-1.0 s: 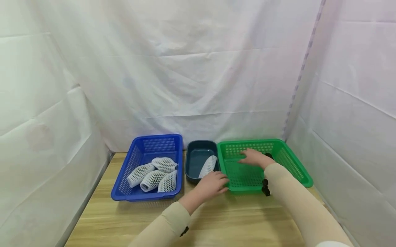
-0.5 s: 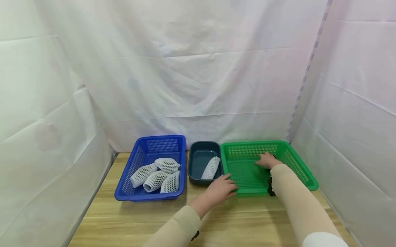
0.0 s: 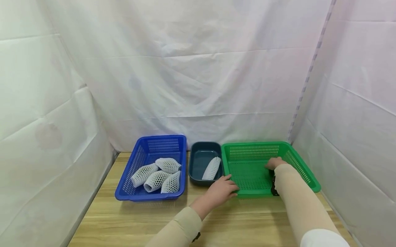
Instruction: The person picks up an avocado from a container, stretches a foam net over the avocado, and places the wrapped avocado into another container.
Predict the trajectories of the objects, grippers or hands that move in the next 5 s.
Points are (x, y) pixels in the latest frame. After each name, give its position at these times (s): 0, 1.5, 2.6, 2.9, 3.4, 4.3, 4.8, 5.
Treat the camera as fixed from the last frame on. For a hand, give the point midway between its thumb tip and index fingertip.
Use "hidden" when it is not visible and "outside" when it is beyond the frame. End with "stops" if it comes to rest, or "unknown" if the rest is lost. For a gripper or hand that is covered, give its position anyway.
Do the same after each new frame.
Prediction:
dark avocado: hidden (237, 173) (212, 185) (210, 193) (208, 196) stops
left hand: (239, 194) (221, 171) (201, 184) (202, 189) (202, 192) (207, 189) (210, 179) (212, 180)
right hand: (270, 168) (231, 168) (212, 185) (210, 195) (209, 198) (208, 198) (214, 191) (215, 191)

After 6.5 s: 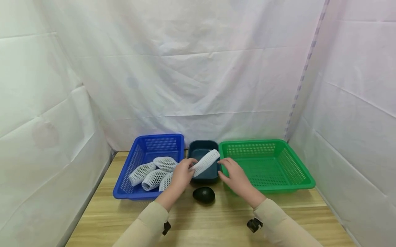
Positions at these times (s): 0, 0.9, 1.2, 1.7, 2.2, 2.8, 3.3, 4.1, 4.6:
dark avocado: (204, 195) (204, 195) (204, 195) (204, 195) (203, 196) (204, 197) (208, 199) (216, 179) (211, 180)
white foam net sleeve: (205, 163) (199, 177) (196, 181) (189, 180) (187, 182) (185, 180) (184, 179) (185, 179) (188, 182)
left hand: (196, 167) (194, 181) (197, 182) (186, 180) (184, 182) (181, 180) (181, 177) (181, 178) (185, 180)
right hand: (218, 169) (210, 184) (205, 189) (205, 191) (205, 198) (204, 200) (207, 201) (216, 180) (212, 180)

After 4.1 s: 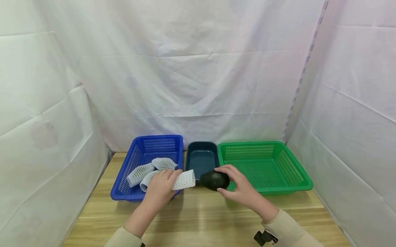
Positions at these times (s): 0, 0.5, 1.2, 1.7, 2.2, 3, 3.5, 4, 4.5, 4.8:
dark avocado: (215, 180) (210, 181) (202, 181) (199, 181) (197, 181) (195, 181) (195, 184) (195, 185) (197, 173) (196, 172)
white foam net sleeve: (183, 180) (187, 183) (191, 183) (191, 181) (194, 182) (195, 181) (196, 184) (195, 185) (195, 174) (194, 172)
left hand: (179, 179) (183, 181) (191, 182) (192, 181) (195, 181) (198, 181) (200, 186) (198, 187) (186, 178) (191, 175)
right hand: (215, 181) (211, 181) (202, 183) (204, 183) (202, 184) (201, 183) (196, 184) (199, 185) (206, 176) (206, 176)

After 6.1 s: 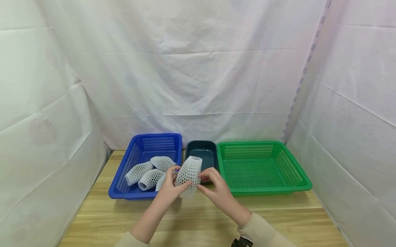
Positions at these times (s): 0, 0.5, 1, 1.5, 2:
dark avocado: (188, 177) (168, 169) (160, 159) (149, 156) hidden
white foam net sleeve: (189, 176) (169, 169) (161, 159) (152, 155) hidden
left hand: (185, 175) (167, 169) (156, 160) (145, 155) unknown
right hand: (197, 183) (182, 188) (171, 197) (171, 196) unknown

